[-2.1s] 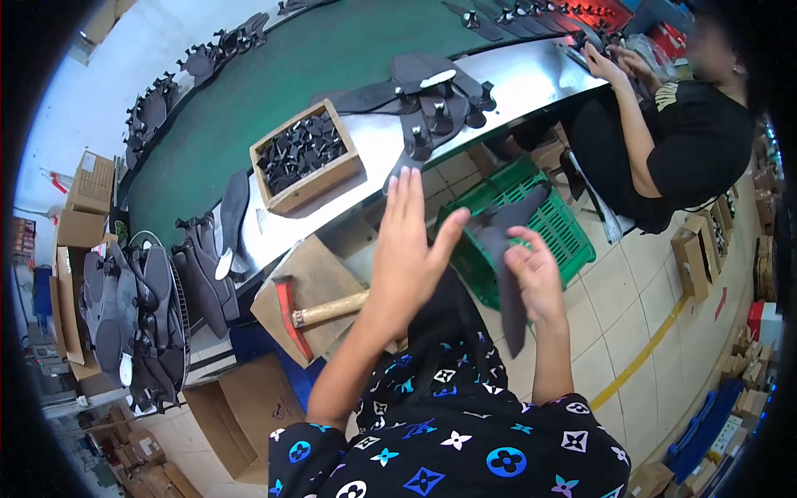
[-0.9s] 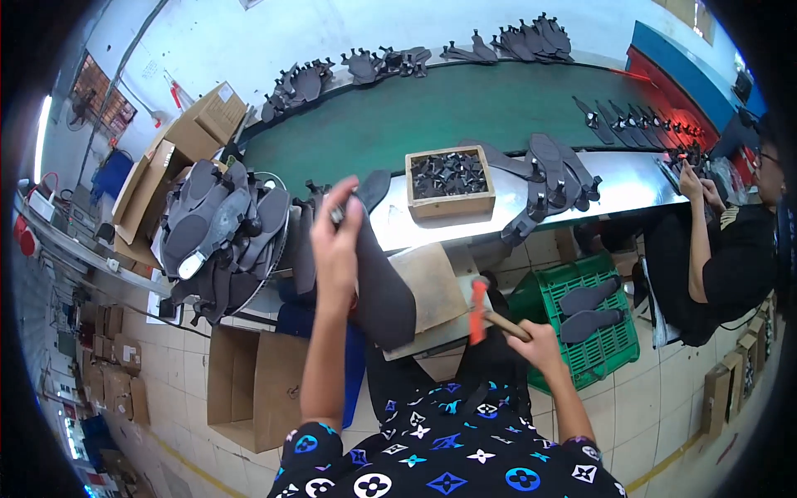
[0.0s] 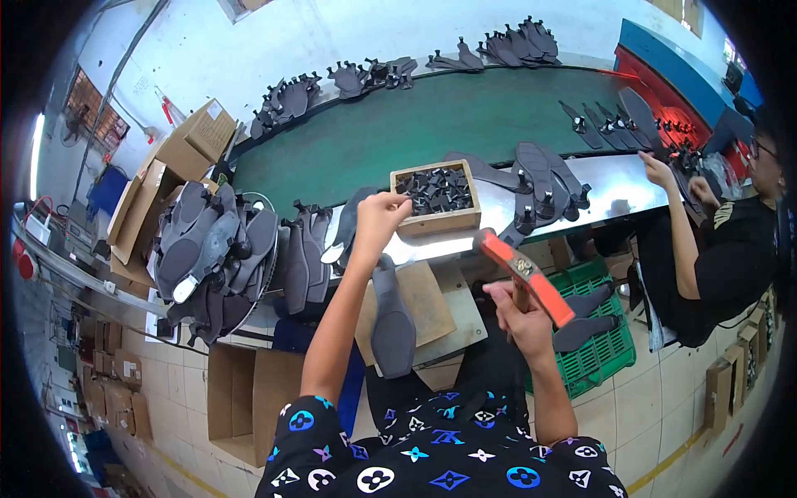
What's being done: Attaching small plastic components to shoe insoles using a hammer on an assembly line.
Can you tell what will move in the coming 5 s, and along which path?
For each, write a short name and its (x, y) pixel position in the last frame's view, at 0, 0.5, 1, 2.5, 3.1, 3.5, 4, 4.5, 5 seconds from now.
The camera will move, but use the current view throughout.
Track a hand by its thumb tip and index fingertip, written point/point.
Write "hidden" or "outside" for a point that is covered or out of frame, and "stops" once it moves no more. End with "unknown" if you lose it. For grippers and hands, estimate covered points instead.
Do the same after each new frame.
red-headed hammer with wooden handle: (523, 284) (448, 264) (434, 278) (409, 272) (420, 260) (419, 293) (436, 307) (420, 318) (429, 331)
dark gray heeled shoe sole: (391, 317) (391, 317) (391, 317) (416, 342) (417, 343) (416, 345) (418, 344) (419, 412) (399, 440)
small black plastic heel tip: (406, 199) (411, 286) (417, 302) (401, 283) (405, 284) (402, 287) (404, 286) (417, 365) (420, 400)
left hand: (413, 206)/(406, 202) (399, 297)/(401, 289) (406, 310)/(390, 291) (406, 294)/(398, 282) (406, 295)/(403, 278) (406, 298)/(395, 271) (409, 313)/(396, 274) (417, 381)/(414, 387) (414, 415)/(437, 418)
right hand: (493, 291)/(489, 288) (423, 290)/(417, 272) (419, 303)/(419, 298) (410, 286)/(407, 274) (420, 290)/(424, 270) (423, 321)/(417, 288) (436, 326)/(432, 299) (426, 321)/(412, 297) (420, 405)/(406, 395)

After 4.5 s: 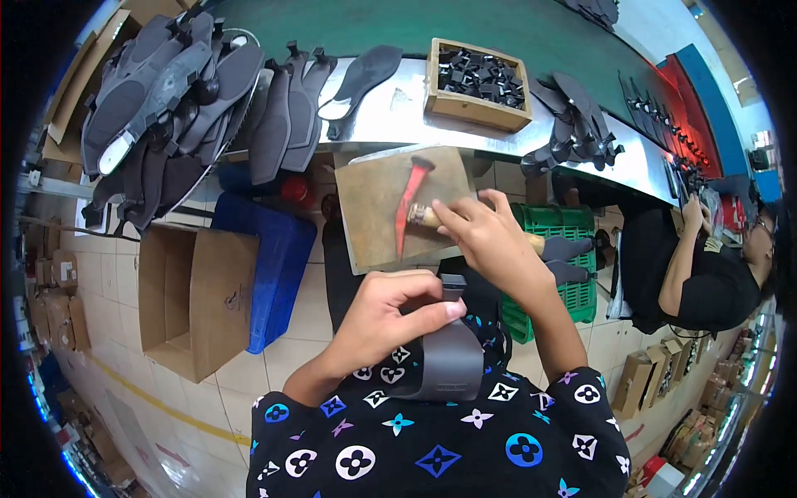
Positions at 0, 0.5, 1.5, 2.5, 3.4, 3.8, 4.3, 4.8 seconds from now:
red-headed hammer with wooden handle: (436, 218) (442, 236) (442, 236) (443, 248) (538, 262) (599, 199) (528, 150) (418, 148)
dark gray heeled shoe sole: (448, 349) (449, 397) (565, 277) (561, 267) stops
dark gray heeled shoe sole: hidden hidden hidden (370, 248) (431, 240) (431, 240) (409, 227) (410, 246)
small black plastic heel tip: (453, 285) (479, 341) hidden hidden hidden hidden hidden hidden
small black plastic heel tip: hidden hidden hidden hidden (465, 54) (533, 157) (473, 170) (433, 168)
left hand: (456, 308)/(441, 313) (471, 363)/(486, 363) (514, 252)/(514, 207) (341, 194)/(308, 163) (462, 63)/(464, 52) (521, 153)/(516, 108) (419, 164)/(397, 122) (404, 180)/(401, 157)
right hand: (452, 225)/(443, 191) (502, 356)/(455, 332) (593, 262)/(604, 260) (471, 267)/(474, 233) (520, 267)/(515, 263) (559, 201)/(552, 179) (477, 186)/(478, 171) (419, 172)/(420, 161)

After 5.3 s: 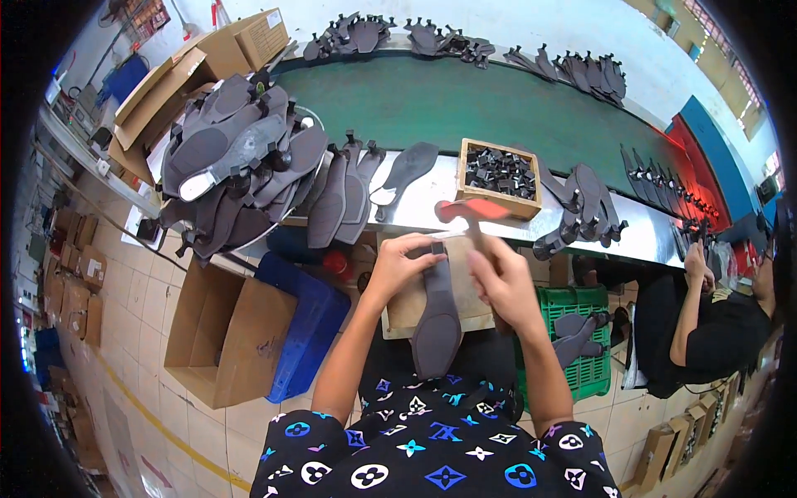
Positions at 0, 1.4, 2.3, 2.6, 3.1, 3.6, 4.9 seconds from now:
red-headed hammer with wooden handle: (476, 230) (446, 278) (447, 294) (447, 294) (447, 294) (447, 294) hidden
dark gray heeled shoe sole: (437, 314) (433, 393) (430, 468) (457, 447) (466, 418) (472, 331) (358, 170)
small black plastic heel tip: (437, 248) (451, 332) (485, 433) (478, 386) (490, 361) hidden hidden
left hand: (438, 259)/(439, 243) (450, 348)/(459, 354) (459, 448)/(463, 445) (466, 410)/(458, 409) (479, 374)/(483, 372) (447, 324)/(451, 308) (456, 255)/(423, 196)
right hand: (471, 260)/(468, 249) (459, 293)/(458, 270) (479, 438)/(477, 413) (488, 399)/(461, 358) (482, 375)/(466, 348) (543, 310)/(556, 277) (474, 285)/(439, 242)

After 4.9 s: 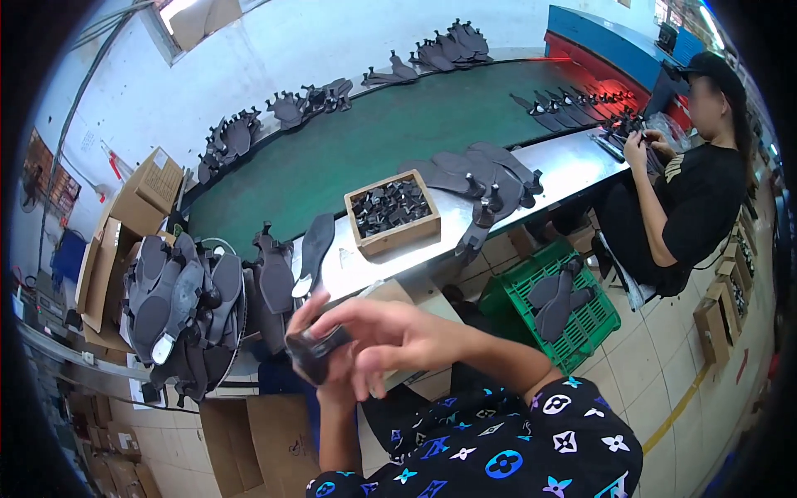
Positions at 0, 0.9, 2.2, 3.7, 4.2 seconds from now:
red-headed hammer with wooden handle: hidden (574, 315) (437, 266) (345, 312) (380, 302)
dark gray heeled shoe sole: (316, 354) (385, 359) (385, 359) (401, 361) (403, 361)
left hand: (357, 322)/(307, 290) (393, 217)/(389, 213) (362, 328)/(369, 324) (368, 314)/(359, 304) (369, 317)/(364, 302)
right hand: (360, 352)/(328, 325) (551, 336)/(551, 336) (386, 331)/(380, 307) (371, 311)/(359, 304) (393, 330)/(385, 302)

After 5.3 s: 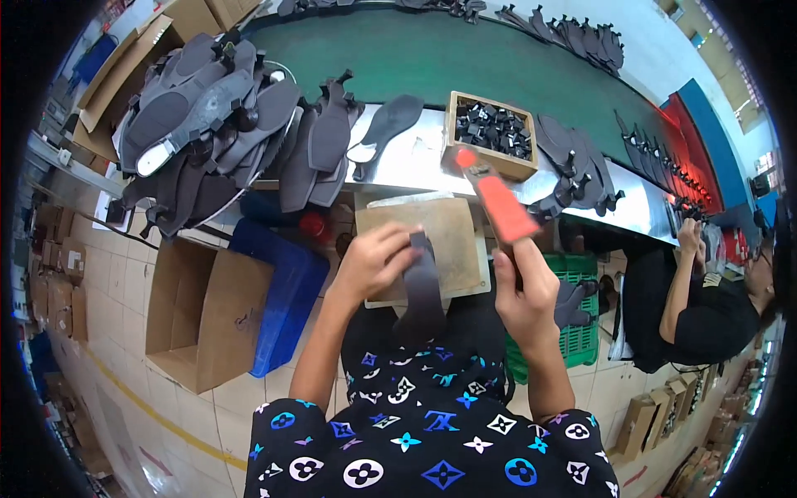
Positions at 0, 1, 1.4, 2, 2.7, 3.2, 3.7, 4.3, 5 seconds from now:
red-headed hammer with wooden handle: (502, 218) (429, 261) stops
dark gray heeled shoe sole: (421, 289) (430, 430) (419, 446) (446, 423) (506, 396) (516, 399) (512, 410) (527, 177) (541, 105)
small black plastic heel tip: (417, 237) (491, 408) (480, 413) (473, 364) (494, 351) (507, 353) (512, 360) hidden hidden
left hand: (416, 254)/(417, 239) (465, 423)/(478, 428) (458, 428)/(451, 425) (459, 390)/(464, 373) (490, 368)/(484, 373) (502, 374)/(512, 376) (504, 379)/(511, 387) (351, 205)/(347, 167) (385, 150)/(383, 127)
right hand: (496, 254)/(505, 215) (489, 419)/(484, 392) (480, 426)/(473, 389) (462, 386)/(436, 361) (505, 351)/(471, 340) (524, 346)/(479, 346) (538, 352)/(493, 361) (574, 245)/(561, 235) (575, 150)/(585, 143)

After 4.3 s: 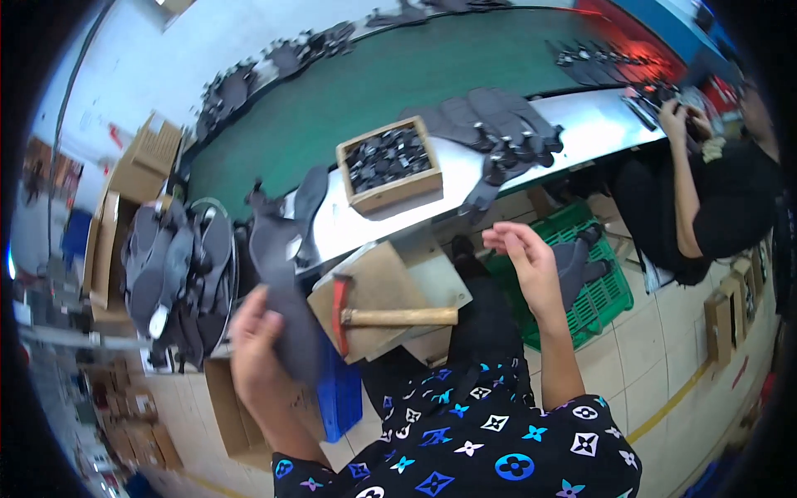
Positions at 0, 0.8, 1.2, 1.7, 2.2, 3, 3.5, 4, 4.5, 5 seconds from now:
red-headed hammer with wooden handle: (376, 317) (376, 317) (376, 317) (400, 313) (507, 286) (470, 277) (428, 296) (372, 231) (361, 276) (385, 283)
dark gray heeled shoe sole: (284, 293) (257, 258) stops
dark gray heeled shoe sole: hidden (502, 114) (352, 167) (314, 342) (350, 313) (350, 313) (350, 313) (374, 323) (384, 347) (389, 342)
small black plastic heel tip: hidden hidden hidden hidden hidden (395, 323) (381, 341) (350, 260) (358, 269) (364, 277)
left hand: (278, 316)/(270, 284) (284, 260)/(276, 241) (345, 268)/(313, 243) (286, 302)/(280, 285) (384, 173)/(379, 169) (385, 331)/(370, 314) (369, 354)/(353, 347) (359, 269)/(345, 255) (365, 286)/(352, 271) (365, 288)/(360, 272)
right hand: (509, 234)/(495, 228) (491, 119)/(497, 105) (322, 199)/(322, 193) (447, 319)/(431, 291) (487, 305)/(481, 304) (407, 337)/(400, 305) (390, 340)/(382, 328) (362, 269)/(361, 256) (368, 284)/(360, 271) (389, 318)/(380, 283)

